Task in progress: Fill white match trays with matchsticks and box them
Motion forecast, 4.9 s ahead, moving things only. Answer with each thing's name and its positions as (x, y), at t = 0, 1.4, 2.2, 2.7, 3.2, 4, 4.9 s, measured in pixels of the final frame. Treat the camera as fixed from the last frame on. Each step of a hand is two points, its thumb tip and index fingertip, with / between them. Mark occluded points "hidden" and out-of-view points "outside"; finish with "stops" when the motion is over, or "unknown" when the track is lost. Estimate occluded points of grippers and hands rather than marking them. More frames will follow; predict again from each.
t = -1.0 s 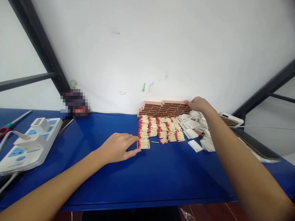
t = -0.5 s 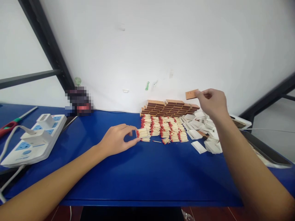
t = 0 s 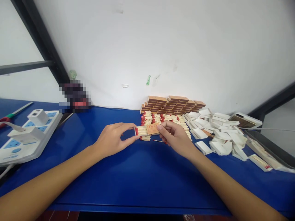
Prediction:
orange-brown matchbox sleeve: (153, 129) (144, 146) (113, 110) stops
white match tray: (203, 148) (203, 148) (203, 148) (203, 148) (204, 149) (205, 150) (203, 160)
left hand: (138, 136)/(136, 129) (148, 162)/(147, 133) (114, 112)/(112, 109) (115, 112)/(112, 108) (132, 134)/(132, 136) (134, 139)/(133, 139) (137, 144)/(135, 145)
right hand: (157, 125)/(161, 134) (148, 143)/(136, 136) (152, 137)/(146, 135) (152, 135)/(150, 137) (174, 117)/(175, 120) (192, 147)/(200, 149) (194, 160)/(197, 159)

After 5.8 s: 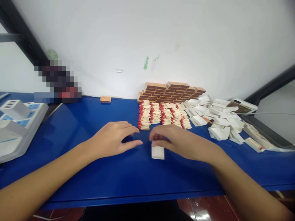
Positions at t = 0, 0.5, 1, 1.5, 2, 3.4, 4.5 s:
white match tray: (158, 152) (137, 144) (139, 145) (142, 140) (135, 144) (133, 141) (137, 138)
red-tipped matchstick: (157, 129) (156, 130) (154, 128) (142, 138) (137, 148) (134, 145) hidden
red-tipped matchstick: hidden hidden hidden hidden (140, 129) (137, 130) (137, 140)
left hand: (140, 141)/(138, 135) (135, 148)/(133, 136) (134, 147)/(138, 137) (137, 142)/(135, 138) (130, 148)/(127, 143) (128, 145)/(125, 140) (133, 140)/(131, 137)
right hand: (152, 142)/(152, 144) (161, 131)/(163, 132) (158, 126)/(160, 129) (148, 136)/(149, 139) (140, 132)/(137, 132) (143, 130)/(146, 133) (140, 140)/(141, 143)

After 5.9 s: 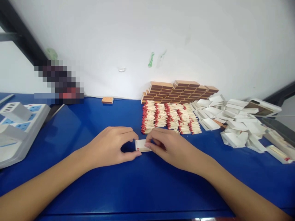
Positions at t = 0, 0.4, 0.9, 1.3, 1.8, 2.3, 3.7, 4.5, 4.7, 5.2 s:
right hand: (148, 143)/(149, 146) (154, 128)/(154, 130) (154, 127)/(156, 130) (154, 127)/(157, 130) (155, 127)/(158, 131) (156, 129)/(157, 132) (151, 145)/(151, 146) (153, 134)/(155, 135) stops

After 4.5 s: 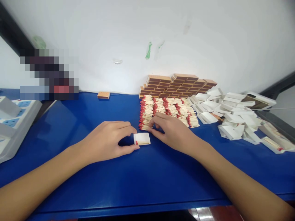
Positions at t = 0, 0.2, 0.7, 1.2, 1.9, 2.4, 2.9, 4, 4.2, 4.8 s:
red-tipped matchstick: hidden hidden hidden hidden hidden (145, 130) (145, 130) (139, 138) hidden hidden
right hand: (150, 128)/(152, 129) (151, 128)/(152, 129) (150, 128)/(153, 130) (149, 130)/(153, 131) (149, 135)/(147, 138) (151, 130)/(151, 132) (151, 129)/(149, 131) (146, 137)/(148, 140) (149, 133)/(148, 135) (152, 127)/(153, 130)

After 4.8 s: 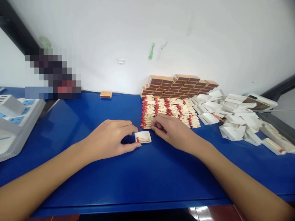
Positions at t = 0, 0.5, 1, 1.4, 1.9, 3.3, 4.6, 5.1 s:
right hand: (154, 127)/(155, 130) (149, 135)/(148, 137) (149, 136)/(150, 139) (150, 135)/(149, 140) (153, 129)/(151, 130) (153, 126)/(155, 128) (148, 137)/(149, 139) (152, 129)/(150, 129)

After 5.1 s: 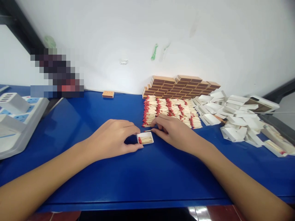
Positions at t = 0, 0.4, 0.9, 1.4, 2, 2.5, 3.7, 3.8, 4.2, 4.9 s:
small bunch of matchsticks: (148, 131) (148, 129) (148, 129) (149, 130) (145, 137) hidden hidden hidden hidden hidden
right hand: (153, 129)/(151, 128) (154, 128)/(154, 129) (155, 128)/(155, 130) (155, 128)/(157, 131) (150, 135)/(149, 136) (151, 132)/(150, 135) (153, 129)/(154, 131) (154, 128)/(155, 132) (153, 130)/(154, 132) (157, 126)/(156, 127)

